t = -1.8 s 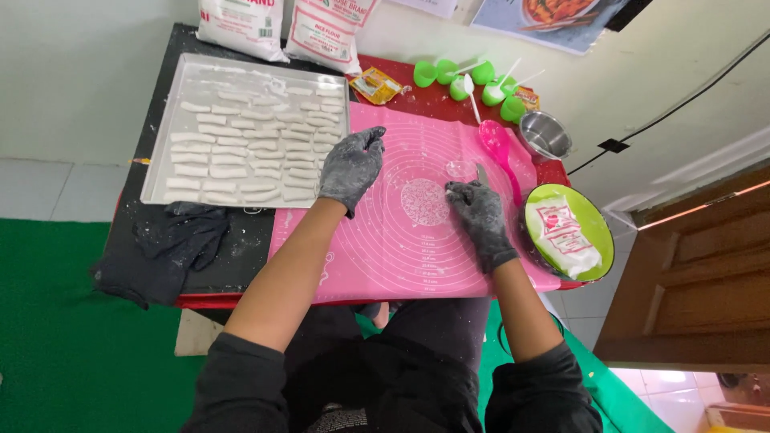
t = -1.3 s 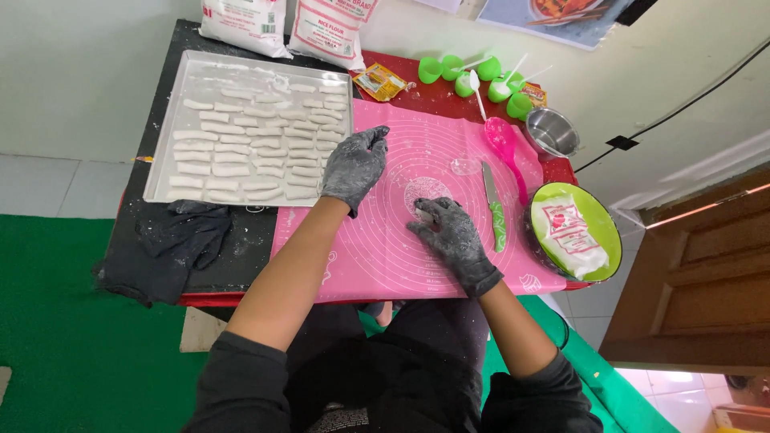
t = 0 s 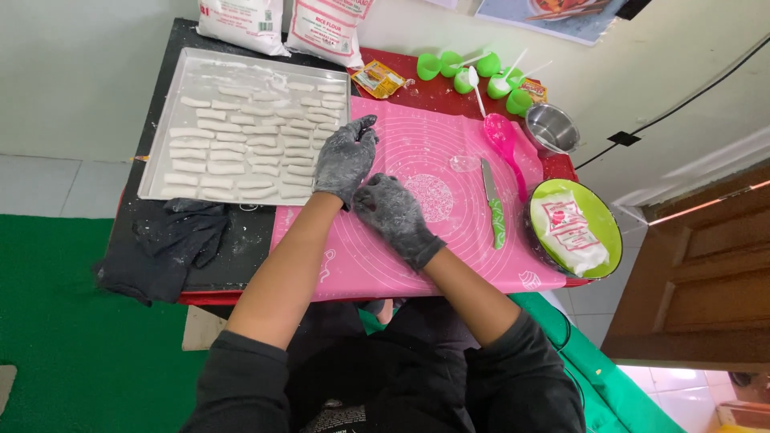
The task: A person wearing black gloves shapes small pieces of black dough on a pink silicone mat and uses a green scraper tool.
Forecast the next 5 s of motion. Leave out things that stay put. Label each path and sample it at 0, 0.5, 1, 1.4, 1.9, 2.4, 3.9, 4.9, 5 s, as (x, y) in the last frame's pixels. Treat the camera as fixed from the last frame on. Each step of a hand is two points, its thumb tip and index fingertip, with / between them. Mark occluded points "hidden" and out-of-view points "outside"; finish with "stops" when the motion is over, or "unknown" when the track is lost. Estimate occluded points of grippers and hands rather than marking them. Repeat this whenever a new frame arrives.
left hand: (374, 134)/(376, 121) (380, 142)/(383, 129) (382, 144)/(384, 132) (384, 146)/(387, 133) (386, 147)/(389, 136) (385, 148)/(388, 137) (390, 152)/(394, 140) (418, 131)/(439, 142) (418, 133)/(439, 139)
right hand: (355, 206)/(357, 200) (419, 193)/(417, 184) (414, 189)/(412, 185) (420, 195)/(413, 185) (445, 192)/(425, 186) (430, 190)/(426, 173) (520, 155)/(494, 183) (440, 161)/(439, 142) (433, 178)/(430, 149)

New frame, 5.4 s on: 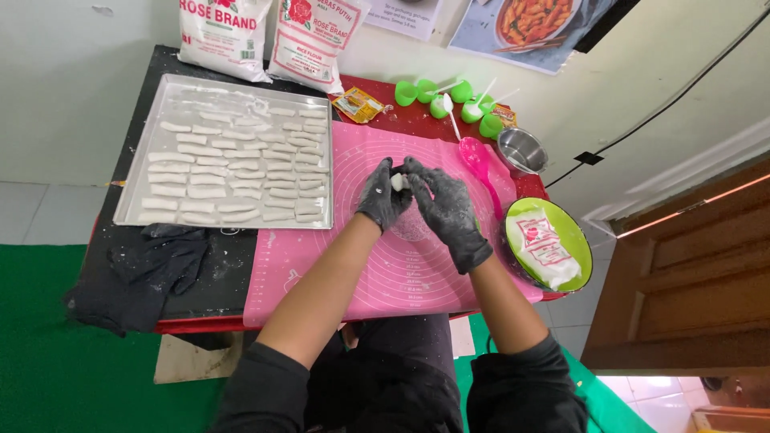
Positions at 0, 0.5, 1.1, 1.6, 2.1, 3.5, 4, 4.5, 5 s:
white plastic spoon: (519, 165) (519, 165) (519, 165) (522, 164) (520, 165) (510, 141) (430, 176) (429, 176) (487, 131)
left hand: (388, 162)/(408, 166) (386, 162)/(402, 174) (366, 154)/(390, 176) (387, 158)/(405, 157) (408, 170)/(411, 165) (380, 163)/(400, 161) (381, 164)/(402, 165) (378, 166)/(397, 168) (387, 156)/(395, 159)
right hand: (405, 181)/(403, 165) (488, 144)/(444, 141) (557, 130)/(543, 143) (541, 158)/(556, 170) (530, 161)/(542, 182) (532, 152)/(527, 162) (456, 183)/(455, 196) (456, 187)/(458, 194) (511, 143)/(508, 155)

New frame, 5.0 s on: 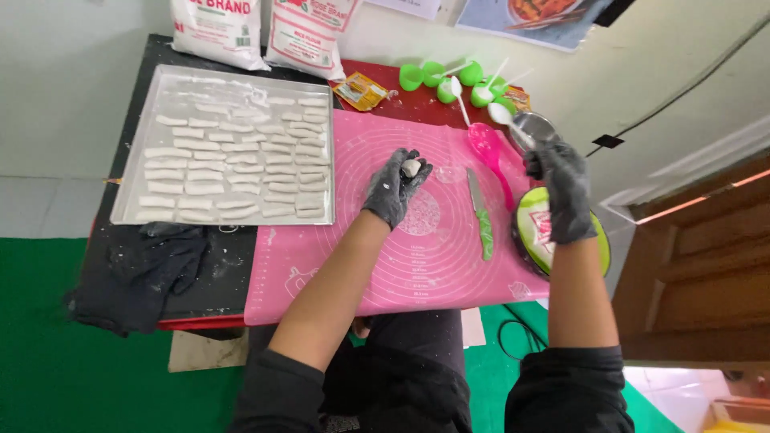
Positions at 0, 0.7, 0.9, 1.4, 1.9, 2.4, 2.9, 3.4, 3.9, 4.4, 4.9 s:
small white dough piece: (410, 167) (399, 173) (399, 177) (399, 171) (399, 164) (417, 161) (413, 164) (427, 163) (429, 165) (439, 157) (425, 161)
white plastic spoon: (511, 124) (547, 152) (551, 161) stops
left hand: (403, 149)/(412, 151) (395, 151)/(416, 156) (382, 145)/(420, 160) (378, 144)/(393, 167) (380, 124)/(425, 137) (422, 141)/(438, 152) (390, 132)/(435, 141) (390, 136)/(431, 151) (398, 134)/(425, 147) (399, 130)/(421, 149) (427, 153)/(431, 152)
right hand: (537, 137)/(532, 150) (560, 150)/(567, 156) (561, 154)/(560, 165) (576, 151)/(582, 166) (430, 178)/(429, 166) (414, 169)/(417, 159) (425, 167)/(429, 163) (435, 163)/(436, 157) (424, 162)/(430, 156) (431, 155)/(433, 154) (432, 161)/(437, 151)

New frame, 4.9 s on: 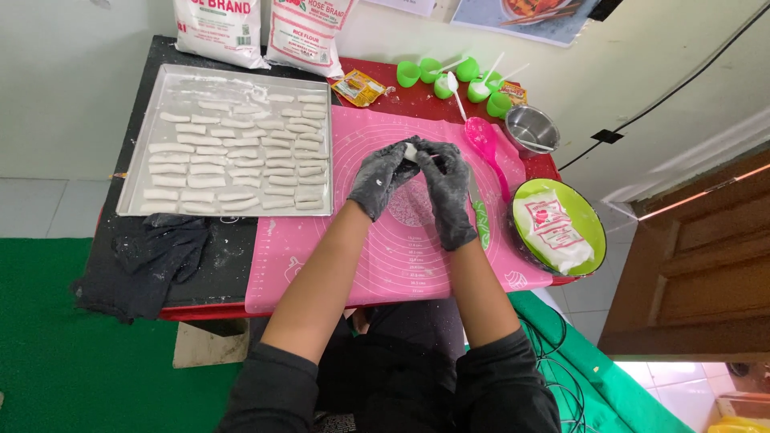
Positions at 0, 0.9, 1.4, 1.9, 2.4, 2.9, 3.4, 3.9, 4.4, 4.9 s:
small white dough piece: (410, 152) (420, 161) (414, 162) (410, 166) (407, 167) (401, 171) (396, 168) (396, 169) (402, 176) (390, 178)
left hand: (411, 143)/(416, 142) (407, 134)/(424, 142) (404, 140)/(404, 146) (402, 135)/(422, 145) (401, 135)/(430, 145) (413, 157)/(425, 136) (402, 140)/(418, 136) (406, 136)/(427, 134) (402, 126)/(433, 134) (384, 126)/(440, 141)
right hand: (417, 151)/(421, 141) (416, 154)/(411, 153) (429, 148)/(414, 148) (409, 157)/(401, 159) (403, 158)/(400, 159) (410, 159)/(407, 154) (390, 162)/(388, 159) (390, 163)/(391, 159) (425, 159)/(420, 151) (384, 169)/(382, 162)

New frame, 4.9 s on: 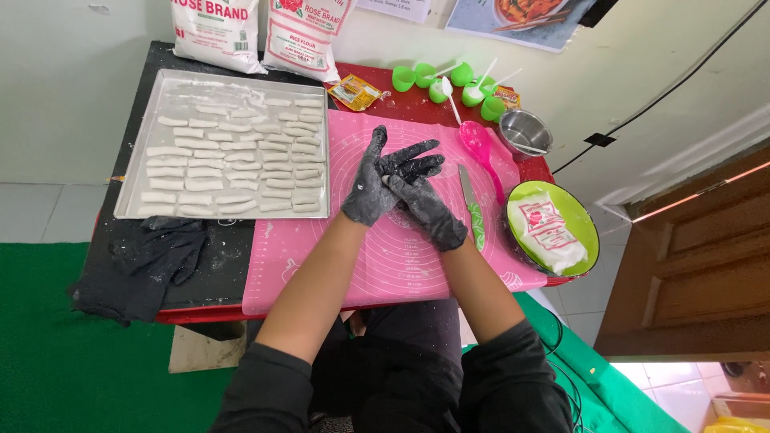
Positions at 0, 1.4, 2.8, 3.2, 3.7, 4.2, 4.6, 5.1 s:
left hand: (379, 129)/(435, 144) (372, 124)/(433, 138) (368, 125)/(434, 134) (336, 124)/(379, 108) (397, 163)/(355, 120) (349, 131)/(335, 105) (320, 139)/(313, 115) (324, 133)/(314, 107)
right hand: (380, 171)/(378, 165) (376, 178)/(372, 177) (391, 179)/(389, 166) (394, 169)/(391, 153) (377, 183)/(378, 162) (392, 177)/(388, 166) (401, 152)/(399, 145) (351, 145)/(352, 119)

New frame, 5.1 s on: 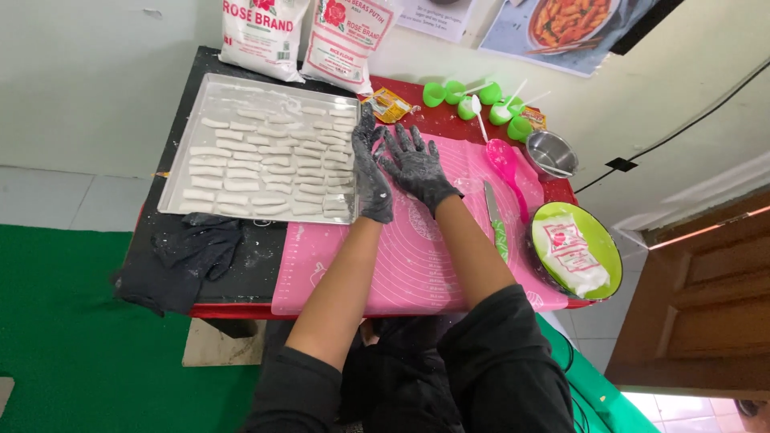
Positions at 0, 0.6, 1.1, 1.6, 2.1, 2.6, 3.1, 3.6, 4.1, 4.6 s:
small white dough piece: (426, 202) (426, 202) (426, 202) (426, 202) (426, 202) (426, 202) (426, 202) (426, 202) (423, 207) (427, 219)
left hand: (360, 146)/(352, 120) (368, 148)/(369, 123) (370, 145)/(372, 125) (367, 143)/(366, 123) (358, 140)/(367, 124) (375, 160)/(371, 143) (376, 145)/(373, 125) (362, 137)/(377, 128) stops
right hand: (381, 159)/(384, 133) (395, 202)/(396, 165) (394, 210)/(398, 169) (380, 160)/(388, 131) (382, 171)/(382, 144) (385, 178)/(381, 151) (410, 154)/(401, 130) (415, 173)/(404, 153) (429, 207)/(414, 192) (435, 224)/(421, 205)

